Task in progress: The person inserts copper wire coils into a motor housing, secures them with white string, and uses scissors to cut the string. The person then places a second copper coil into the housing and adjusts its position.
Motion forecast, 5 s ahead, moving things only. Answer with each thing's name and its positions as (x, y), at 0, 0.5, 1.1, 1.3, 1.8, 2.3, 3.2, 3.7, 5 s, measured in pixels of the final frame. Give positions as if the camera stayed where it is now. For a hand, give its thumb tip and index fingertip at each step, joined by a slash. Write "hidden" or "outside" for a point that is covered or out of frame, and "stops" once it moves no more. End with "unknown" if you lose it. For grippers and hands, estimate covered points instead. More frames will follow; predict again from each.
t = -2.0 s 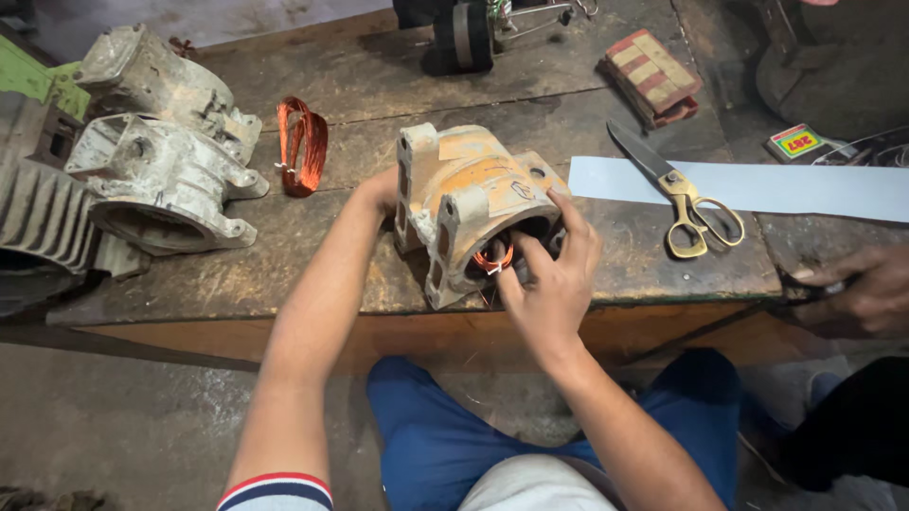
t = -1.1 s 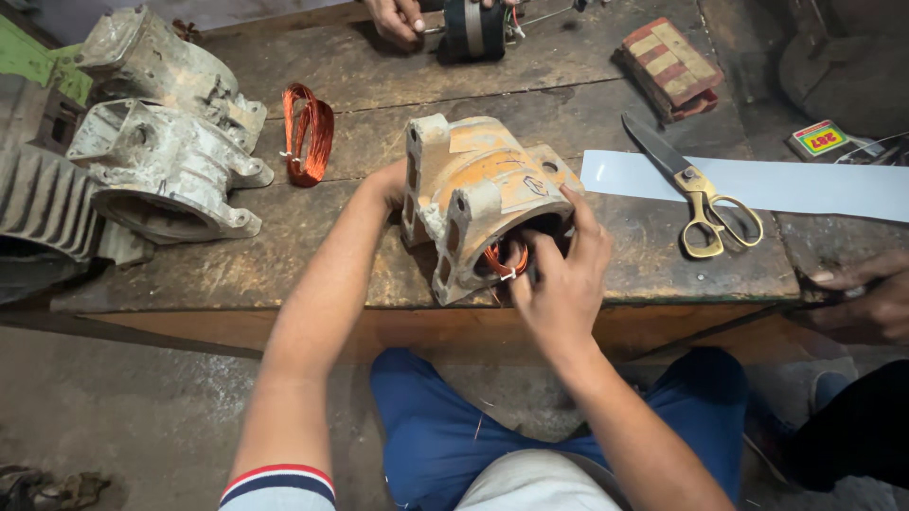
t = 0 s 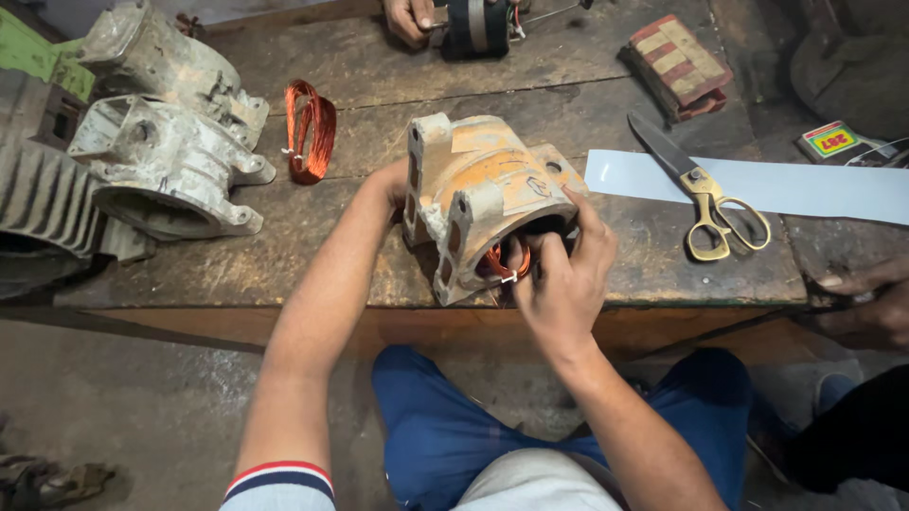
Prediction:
left hand: (466, 193)/(488, 145) (457, 166)/(470, 147) (461, 189)/(477, 153) (461, 187)/(477, 160) (468, 191)/(485, 155) (463, 187)/(479, 149) (459, 195)/(475, 163) stops
right hand: (519, 248)/(538, 250) (516, 265)/(529, 249) (518, 264)/(539, 250) (519, 259)/(533, 245) (518, 258)/(521, 238) (511, 255)/(524, 241) (517, 267)/(524, 247) (521, 266)/(517, 245) (521, 264)/(514, 241)

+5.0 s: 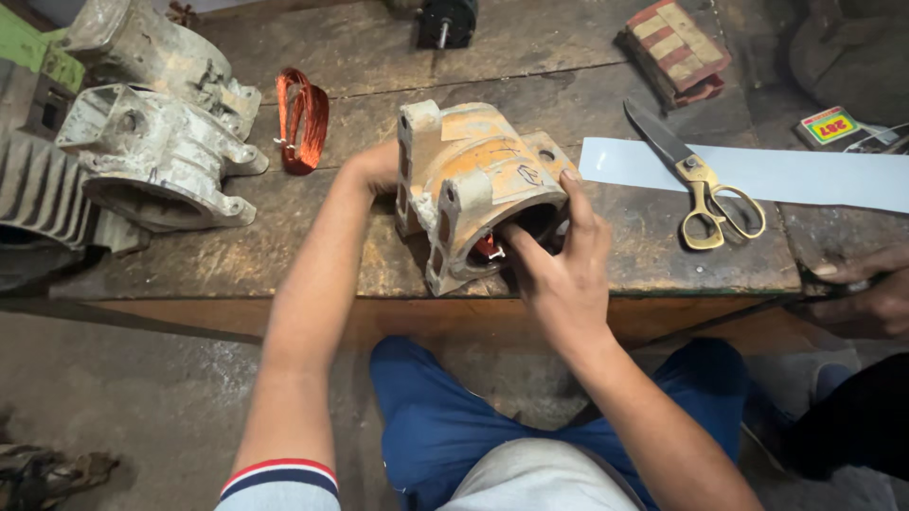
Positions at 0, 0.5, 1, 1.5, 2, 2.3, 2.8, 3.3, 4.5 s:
brass-handled scissors: (693, 172) (693, 172) (693, 172) (693, 172) (703, 212) (731, 295) (706, 341) (695, 349) (669, 343)
long white insulation paper strip: (757, 175) (757, 175) (757, 175) (757, 175) (841, 213) (858, 253) (844, 262) (874, 250) (877, 247)
left hand: (452, 182)/(467, 146) (453, 176)/(465, 145) (458, 138)/(476, 130) (419, 149)/(431, 116) (678, 236)/(636, 172) (656, 308)/(634, 234) (620, 292)/(659, 259) (651, 254)/(665, 212) (665, 237)/(658, 239)
right hand: (514, 251)/(507, 227) (528, 258)/(504, 231) (491, 261)/(524, 244) (563, 260)/(565, 233) (681, 289)/(696, 269) (737, 380)/(746, 342) (676, 401)/(673, 406) (661, 403)/(666, 405) (651, 405)/(657, 411)

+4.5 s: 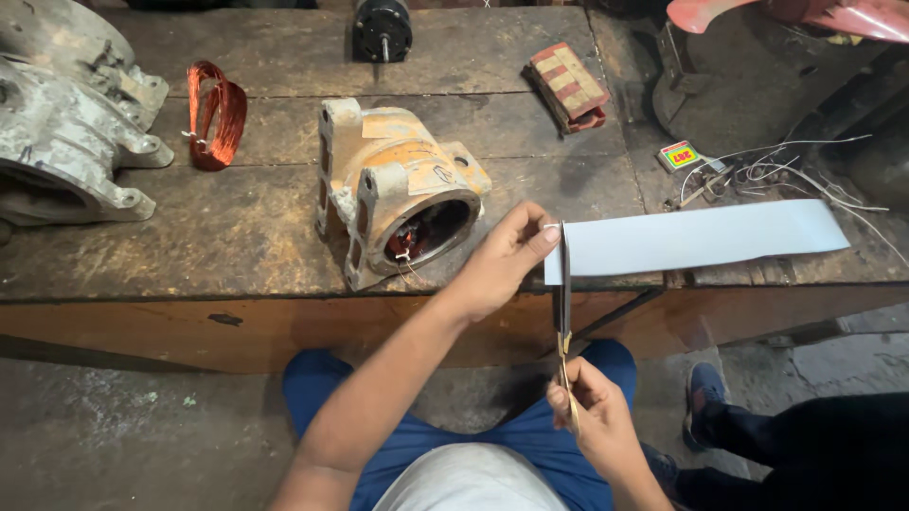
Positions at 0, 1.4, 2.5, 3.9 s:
brass-handled scissors: (564, 334) (582, 224) stops
long white insulation paper strip: (696, 237) (644, 140) stops
small white insulation paper piece: hidden (476, 340) (425, 242) hidden
left hand: (558, 236)/(553, 239) (474, 338)/(469, 327) (432, 296)/(410, 246) (426, 303)/(413, 257)
right hand: (551, 388)/(556, 395) (487, 348)/(490, 328) (441, 257)/(447, 249) (426, 258)/(423, 230)

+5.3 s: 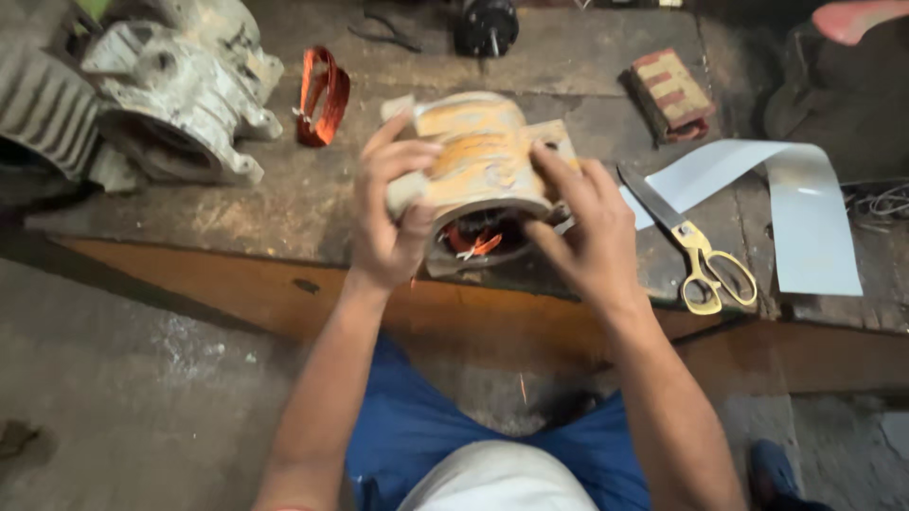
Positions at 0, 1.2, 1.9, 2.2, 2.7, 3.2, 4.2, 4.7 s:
orange and grey motor housing: (476, 170) (536, 162) (542, 172) (541, 175) (546, 175) (546, 207) (564, 167) (559, 168)
copper wire coil tied with string: (472, 240) hidden (544, 228) (549, 231) (559, 227) hidden hidden hidden
left hand: (428, 208)/(425, 157) (551, 229)/(534, 213) (542, 262)/(543, 235) (548, 263)/(553, 236) (502, 242)/(506, 238) (487, 256)/(473, 231) (526, 255)/(551, 230) (548, 239)/(571, 208)
right hand: (533, 228)/(541, 146) (581, 236)/(572, 219) (577, 226)/(621, 189) (583, 236)/(609, 200) (617, 226)/(636, 188) (531, 281)/(588, 212) (576, 263)/(602, 246) (541, 250)/(551, 226)

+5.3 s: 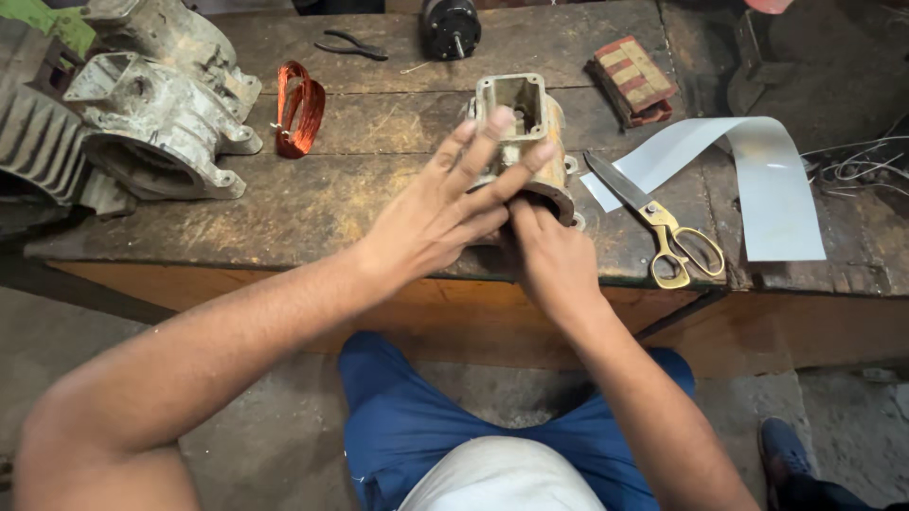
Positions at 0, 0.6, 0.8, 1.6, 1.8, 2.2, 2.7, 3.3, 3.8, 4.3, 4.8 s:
left hand: (476, 220)/(518, 190) (483, 223)/(492, 214) (480, 220)/(419, 160) (474, 223)/(437, 166) (474, 218)/(447, 163) (468, 225)/(433, 191) (473, 223)/(478, 216) (466, 229)/(476, 207) (472, 211)/(447, 166) (470, 209)/(449, 177) (474, 213)/(448, 179)
right hand: (506, 232)/(515, 198) (501, 254)/(504, 227) (512, 267)/(493, 226) (502, 273)/(487, 228) (493, 273)/(483, 233) (540, 296)/(517, 258) (502, 256)/(497, 224) (512, 270)/(497, 236) (498, 263)/(487, 227) (498, 267)/(487, 240) (501, 271)/(488, 239)

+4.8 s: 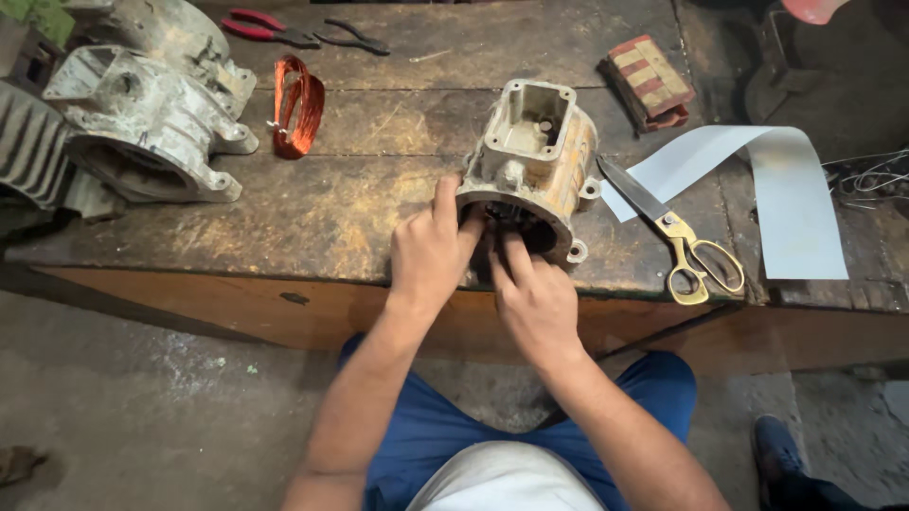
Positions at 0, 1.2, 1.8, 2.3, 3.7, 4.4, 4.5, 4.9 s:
copper wire coil tied with string: hidden hidden hidden (525, 221) hidden (501, 232) stops
left hand: (480, 213)/(453, 178) (484, 234)/(487, 227) (489, 243)/(484, 229) (496, 219)/(461, 156) (481, 226)/(448, 163) (474, 240)/(449, 194) (473, 242)/(449, 193) (479, 221)/(458, 166)
right hand: (508, 274)/(495, 242) (510, 245)/(521, 226) (508, 246)/(514, 234) (517, 265)/(515, 236) (509, 262)/(505, 235) (505, 280)/(507, 256) (508, 284)/(506, 256) (506, 272)/(504, 236)

